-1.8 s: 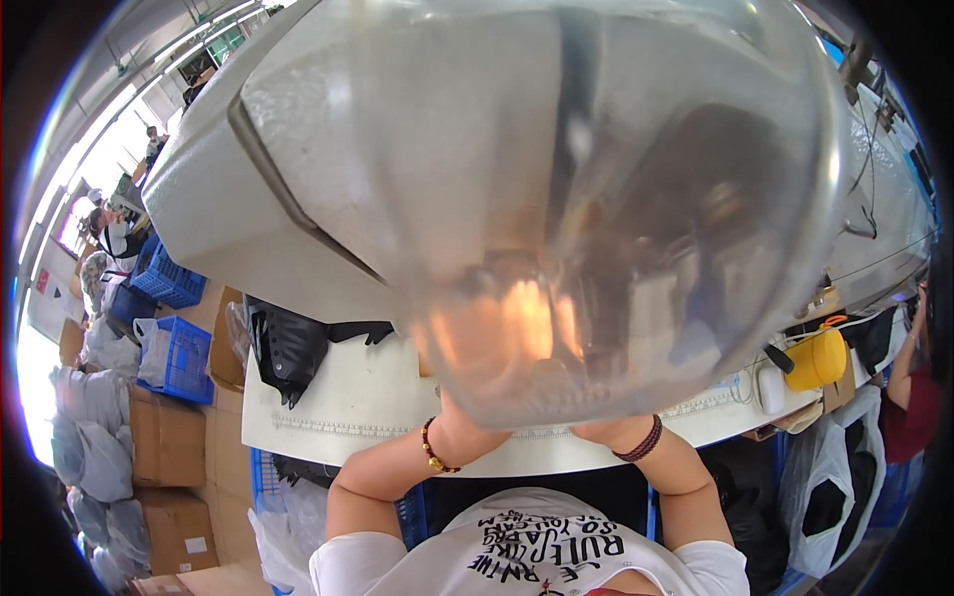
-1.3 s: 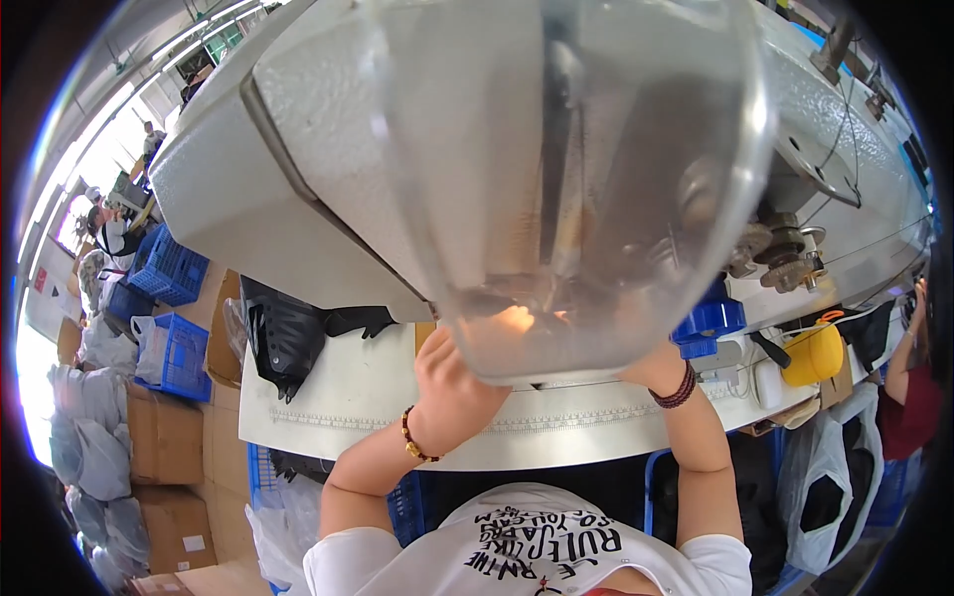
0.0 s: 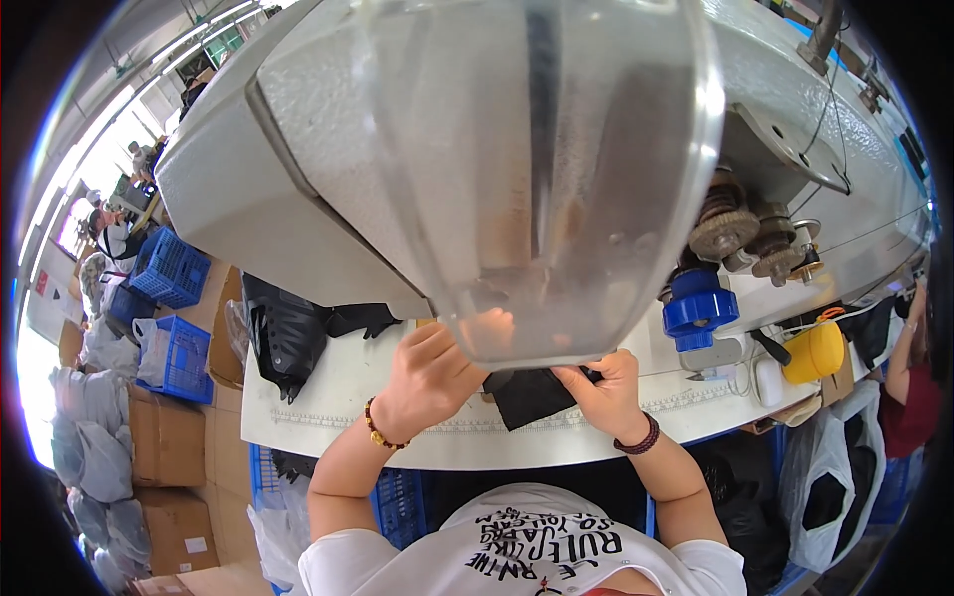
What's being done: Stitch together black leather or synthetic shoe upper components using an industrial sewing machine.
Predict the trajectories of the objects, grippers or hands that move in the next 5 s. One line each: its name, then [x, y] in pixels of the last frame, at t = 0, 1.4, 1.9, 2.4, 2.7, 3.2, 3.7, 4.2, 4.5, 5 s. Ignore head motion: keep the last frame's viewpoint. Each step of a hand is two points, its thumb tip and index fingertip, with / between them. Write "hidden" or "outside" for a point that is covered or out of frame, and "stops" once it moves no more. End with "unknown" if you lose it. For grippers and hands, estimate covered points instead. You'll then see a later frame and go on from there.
black shoe upper with grey pattern: [534, 387] [517, 377] [533, 390] [545, 394] [561, 400] hidden hidden hidden hidden [264, 315]
left hand: [477, 363]/[499, 339] [470, 367]/[485, 360] [461, 350]/[492, 337] [468, 334]/[495, 319] [471, 326]/[496, 310] [464, 318]/[477, 305] [475, 349]/[480, 335] [473, 344]/[481, 320] [448, 235]/[439, 225] [317, 385]/[302, 398]
right hand: [551, 367]/[545, 350] [554, 376]/[544, 367] [557, 351]/[552, 341] [555, 334]/[557, 318] [559, 334]/[561, 316] [542, 343]/[546, 323] [559, 336]/[549, 319] [560, 329]/[547, 311] [565, 334]/[558, 301] [624, 372]/[614, 344]

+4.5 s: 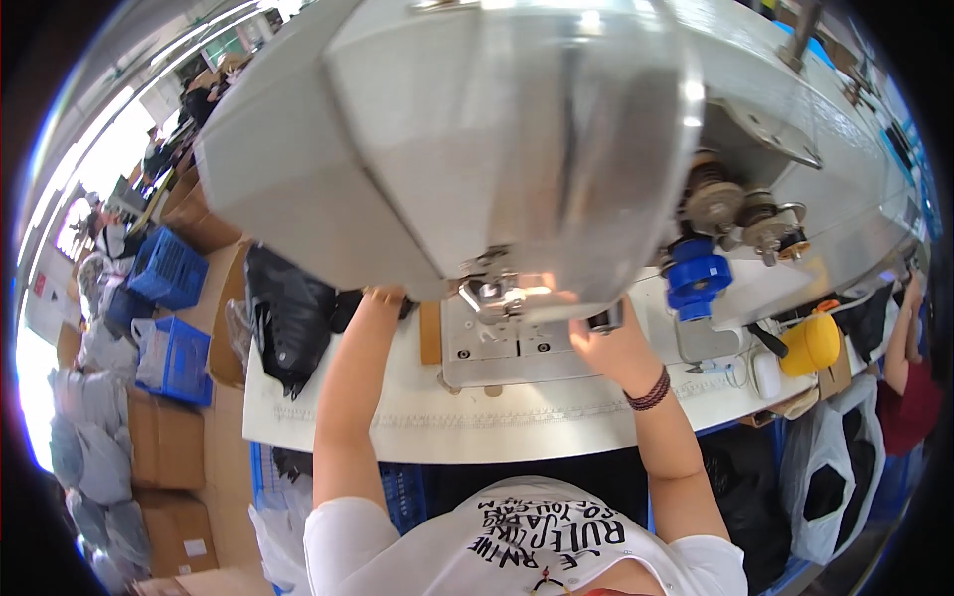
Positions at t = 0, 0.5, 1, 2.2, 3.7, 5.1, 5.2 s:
black shoe upper with grey pattern: hidden [271, 309] [288, 309] [292, 341] stops
black shoe upper: hidden hidden hidden [723, 482] [520, 375] stops
black curved trim piece: hidden hidden hidden [384, 296] [481, 400] stops
left hand: [452, 232]/[444, 222] [322, 379]/[307, 393] [310, 359]/[281, 370] [371, 273]/[360, 262] [493, 349]/[497, 334] [471, 316]/[479, 301] [468, 319]/[479, 305]
right hand: [568, 327]/[560, 295] [625, 364]/[615, 336] [646, 397]/[638, 373] [751, 471]/[758, 457] [543, 363]/[527, 343] [553, 345]/[525, 324] [557, 344]/[526, 322]

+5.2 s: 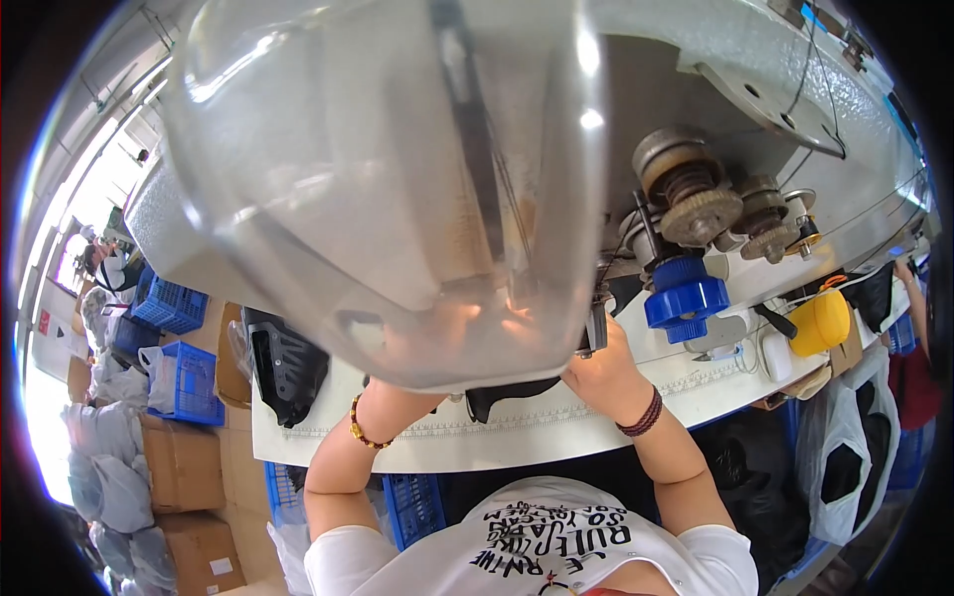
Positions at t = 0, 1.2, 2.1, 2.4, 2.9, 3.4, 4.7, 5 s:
black shoe upper: [510, 387] [529, 375] [535, 362] [540, 372] [534, 375] [528, 378] hidden hidden
black curved trim piece: [477, 405] [400, 398] [492, 385] [509, 388] [512, 417] hidden hidden hidden
left hand: [458, 330]/[467, 315] [478, 352]/[483, 336] [470, 371]/[479, 341] [485, 385]/[500, 354] [498, 383]/[504, 365] [480, 360]/[479, 334] [495, 356]/[507, 341] [496, 358]/[503, 338]
right hand: [553, 347]/[518, 328] [560, 324]/[550, 292] [532, 372]/[529, 333] [535, 377]/[537, 350] [540, 379]/[541, 369] [533, 363]/[534, 326] [541, 339]/[540, 317] [537, 330]/[539, 318]

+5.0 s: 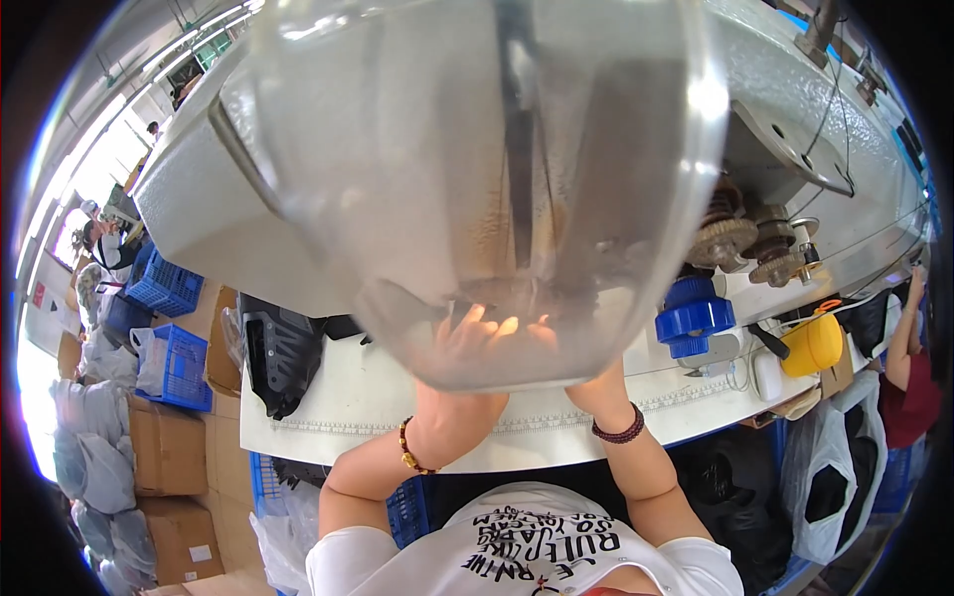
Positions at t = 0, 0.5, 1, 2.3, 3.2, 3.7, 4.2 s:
left hand: [492, 362]/[501, 343] [494, 366]/[500, 350] [473, 358]/[484, 342] [468, 346]/[494, 318] [468, 346]/[484, 332] [478, 362]/[480, 362] [472, 350]/[480, 345]
right hand: [535, 336]/[537, 324] [533, 353]/[523, 324] [528, 345]/[525, 366] [561, 342]/[556, 321] [552, 353]/[544, 327] [555, 350]/[546, 314] [546, 362]/[535, 331]

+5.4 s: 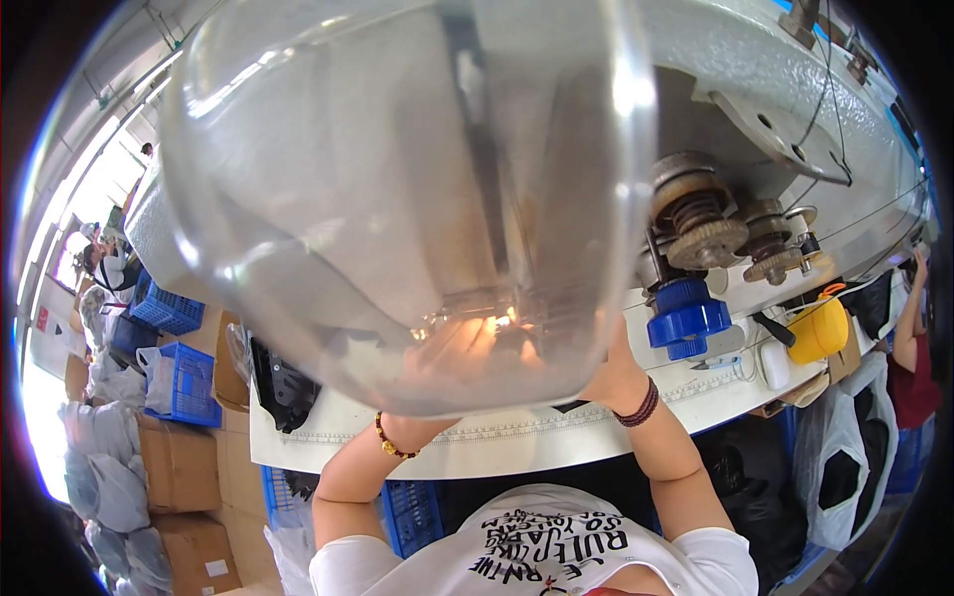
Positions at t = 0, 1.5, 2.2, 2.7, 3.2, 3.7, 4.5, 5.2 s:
black shoe upper: [566, 402] hidden hidden [439, 402] [499, 403] [502, 406] [504, 405] [524, 433]
left hand: [469, 361]/[472, 360] [467, 355]/[473, 344] [468, 372]/[467, 359] [448, 352]/[452, 336] [488, 381]/[494, 356] [493, 353]/[490, 345] [493, 369]/[506, 347] [488, 385]/[487, 382]
right hand: [540, 349]/[533, 325] [566, 308]/[549, 271] [549, 329]/[544, 290] [535, 359]/[538, 360] [557, 336]/[554, 316] [552, 340]/[549, 315] [546, 338]/[535, 325] [554, 347]/[541, 317]

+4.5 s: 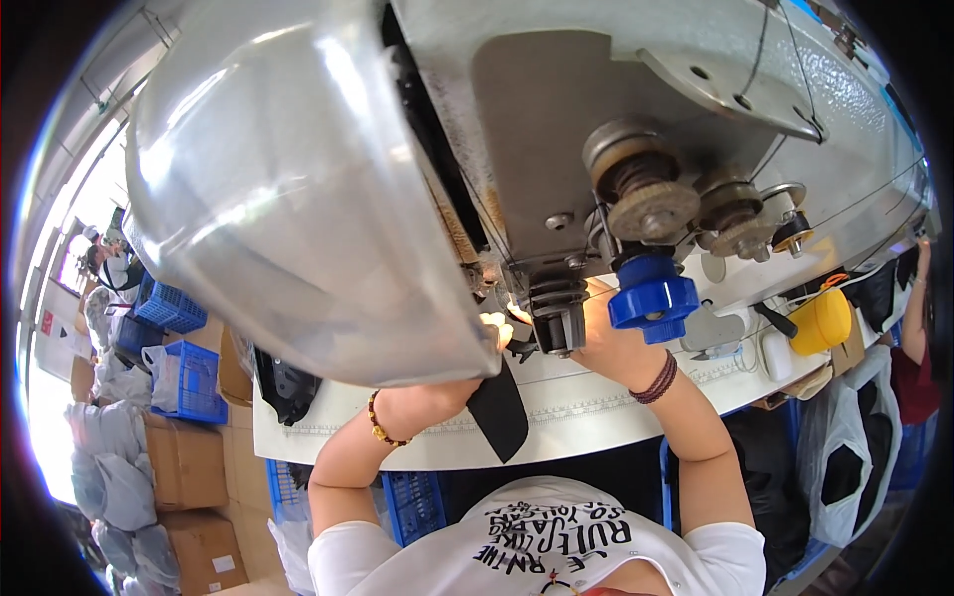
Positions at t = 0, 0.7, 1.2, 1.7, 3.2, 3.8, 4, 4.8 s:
black shoe upper: [499, 395] [519, 423] [485, 402] [452, 406] hidden hidden hidden hidden
left hand: [488, 359]/[500, 336] [483, 375]/[481, 371] [471, 356]/[480, 342] [456, 338]/[477, 318] [494, 369]/[483, 362] [476, 360]/[472, 357] [466, 352]/[476, 334] [486, 362]/[486, 353]
right hand: [542, 328]/[530, 315] [550, 336]/[535, 306] [542, 334]/[538, 314] [544, 341]/[542, 342] [557, 338]/[544, 319] [540, 335]/[534, 314] stops

